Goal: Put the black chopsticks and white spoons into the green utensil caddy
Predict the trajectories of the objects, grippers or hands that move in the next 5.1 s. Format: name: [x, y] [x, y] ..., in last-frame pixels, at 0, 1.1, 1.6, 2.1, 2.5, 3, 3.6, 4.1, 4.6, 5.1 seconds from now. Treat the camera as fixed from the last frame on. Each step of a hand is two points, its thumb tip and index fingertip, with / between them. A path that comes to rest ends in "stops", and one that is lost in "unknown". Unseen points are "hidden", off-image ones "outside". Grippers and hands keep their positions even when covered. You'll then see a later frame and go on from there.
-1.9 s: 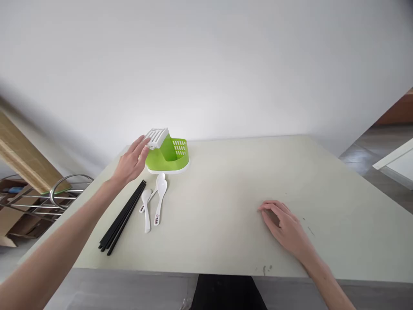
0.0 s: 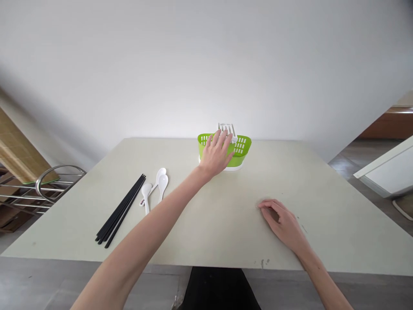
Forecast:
green utensil caddy: [225, 151] [162, 147] stops
pair of black chopsticks: [120, 209] [120, 209] [122, 205] [116, 205] [152, 198] [198, 201] [200, 205] stops
pair of black chopsticks: [122, 211] [122, 211] [123, 206] [118, 206] [153, 199] [199, 202] [203, 207] stops
pair of black chopsticks: [125, 212] [125, 212] [125, 207] [120, 207] [154, 201] [200, 203] [211, 210] stops
bunch of white spoons: [155, 188] [155, 188] [155, 188] [155, 188] [155, 188] [155, 188] [155, 188] [162, 185] [163, 185] [201, 188]
left hand: [233, 151]/[233, 135] [135, 187]/[127, 177] [119, 220]/[116, 218] [105, 221]/[110, 222] [149, 211]/[147, 215] [196, 212]/[194, 213] [178, 199]/[163, 190] [166, 199]/[148, 184] [163, 194]/[154, 198] [195, 197]/[191, 207]

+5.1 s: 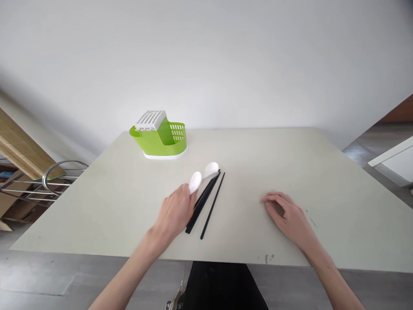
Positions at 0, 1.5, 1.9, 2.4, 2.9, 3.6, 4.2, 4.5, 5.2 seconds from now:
green utensil caddy: [160, 139] [160, 139] [160, 139] [179, 138] [226, 140] stops
bunch of white spoons: [199, 182] [247, 207] stops
left hand: [194, 191]/[190, 200] [244, 192]/[233, 178] [150, 106]/[138, 92] [172, 119]/[174, 116] [235, 125]/[233, 117] [192, 154]/[192, 155] [191, 206]/[190, 206] stops
right hand: [267, 203]/[263, 205] [276, 197]/[270, 194] [274, 197]/[269, 193] [271, 198]/[267, 194] [271, 197]/[266, 193] [270, 197]/[266, 195] [271, 198]/[267, 195] [274, 188]/[272, 182] [242, 156]/[240, 146]

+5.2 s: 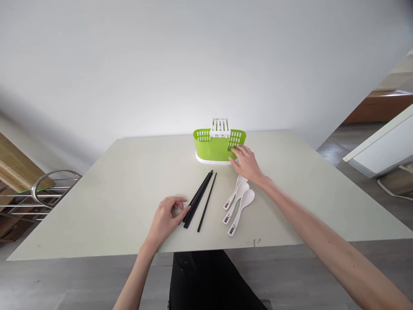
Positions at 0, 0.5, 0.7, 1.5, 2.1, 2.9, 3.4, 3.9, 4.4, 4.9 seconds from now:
pair of black chopsticks: [197, 198] [197, 198] [197, 198] [190, 191] [183, 191] [179, 193] [191, 187] [220, 209] [221, 207] [216, 199]
left hand: [189, 207]/[187, 203] [189, 208]/[187, 203] [189, 208]/[187, 202] [182, 201]/[180, 199] [176, 200]/[171, 202] [166, 204]/[167, 209] [185, 204]/[181, 216] [210, 228]/[211, 245] [209, 228]/[210, 242] [200, 216]/[197, 235]
right hand: [231, 158]/[229, 149] [236, 162]/[233, 153] [244, 165]/[242, 150] [279, 194]/[280, 185] [281, 194]/[282, 187] [280, 194]/[280, 189] [262, 191]/[257, 190] [214, 194]/[207, 212] [219, 190]/[218, 203] [232, 174]/[227, 185]

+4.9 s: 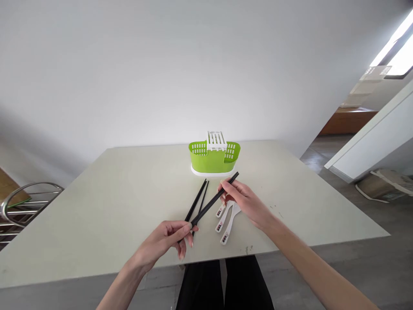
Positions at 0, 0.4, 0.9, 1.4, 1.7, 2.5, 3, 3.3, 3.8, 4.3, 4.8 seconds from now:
pair of black chopsticks: [208, 207] [234, 134] [206, 145] [201, 147] [202, 147] [199, 148] stops
left hand: [193, 225]/[191, 246] [162, 209]/[164, 218] [165, 214]/[166, 226] stops
right hand: [223, 181]/[219, 193] [245, 124]/[236, 132] [206, 142]/[204, 151] [203, 135]/[203, 144] [205, 135]/[205, 144] [196, 134]/[198, 142] [196, 134]/[199, 141] [195, 136]/[200, 139] [196, 135]/[199, 139] [201, 136]/[201, 138] [195, 134]/[199, 135]

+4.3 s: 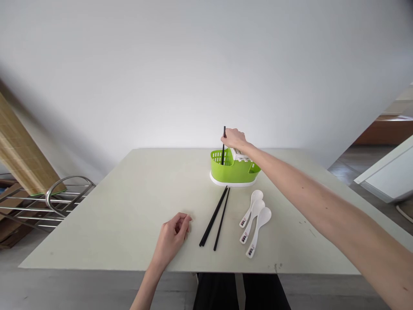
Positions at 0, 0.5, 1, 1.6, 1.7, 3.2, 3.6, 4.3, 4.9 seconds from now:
pair of black chopsticks: [214, 216] [214, 216] [214, 216] [214, 216] [214, 216] [215, 213] [207, 213] [227, 202] [250, 243]
left hand: [191, 217]/[191, 227] [191, 217]/[190, 227] [191, 217]/[190, 227] [191, 217]/[191, 227] [191, 217]/[191, 227] [210, 219]/[206, 224] [200, 217]/[198, 223] [229, 224]/[222, 226] [239, 221]/[237, 224]
right hand: [224, 139]/[224, 141] [219, 137]/[223, 138] [218, 136]/[221, 139] [223, 133]/[227, 132] [227, 131]/[228, 125] [293, 220]/[285, 214] [291, 228]/[281, 223] [270, 239]/[261, 236] [244, 227]/[244, 248]

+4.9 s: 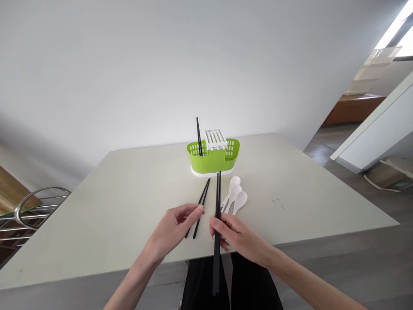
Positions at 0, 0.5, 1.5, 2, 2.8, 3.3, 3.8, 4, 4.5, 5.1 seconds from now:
pair of black chopsticks: [217, 231] [218, 239] [165, 121] [192, 138] [196, 140] stops
pair of black chopsticks: [201, 205] [201, 205] [201, 205] [201, 205] [201, 205] [198, 208] [178, 199] [185, 190] [208, 197] [215, 201]
left hand: [207, 212]/[210, 215] [218, 202]/[227, 215] [155, 105]/[157, 112] [193, 127]/[190, 131] [184, 133]/[182, 134] [205, 200]/[199, 198] [171, 200]/[174, 208] [186, 193]/[185, 196] [206, 187]/[207, 190] [207, 187]/[207, 192]
right hand: [208, 217]/[213, 237] [205, 237]/[216, 259] [269, 200]/[263, 205] [267, 199]/[264, 207] [267, 199]/[264, 208] [267, 200]/[266, 208] [267, 201]/[265, 207] [267, 200]/[266, 207] [226, 217]/[210, 221] [232, 216]/[218, 220]

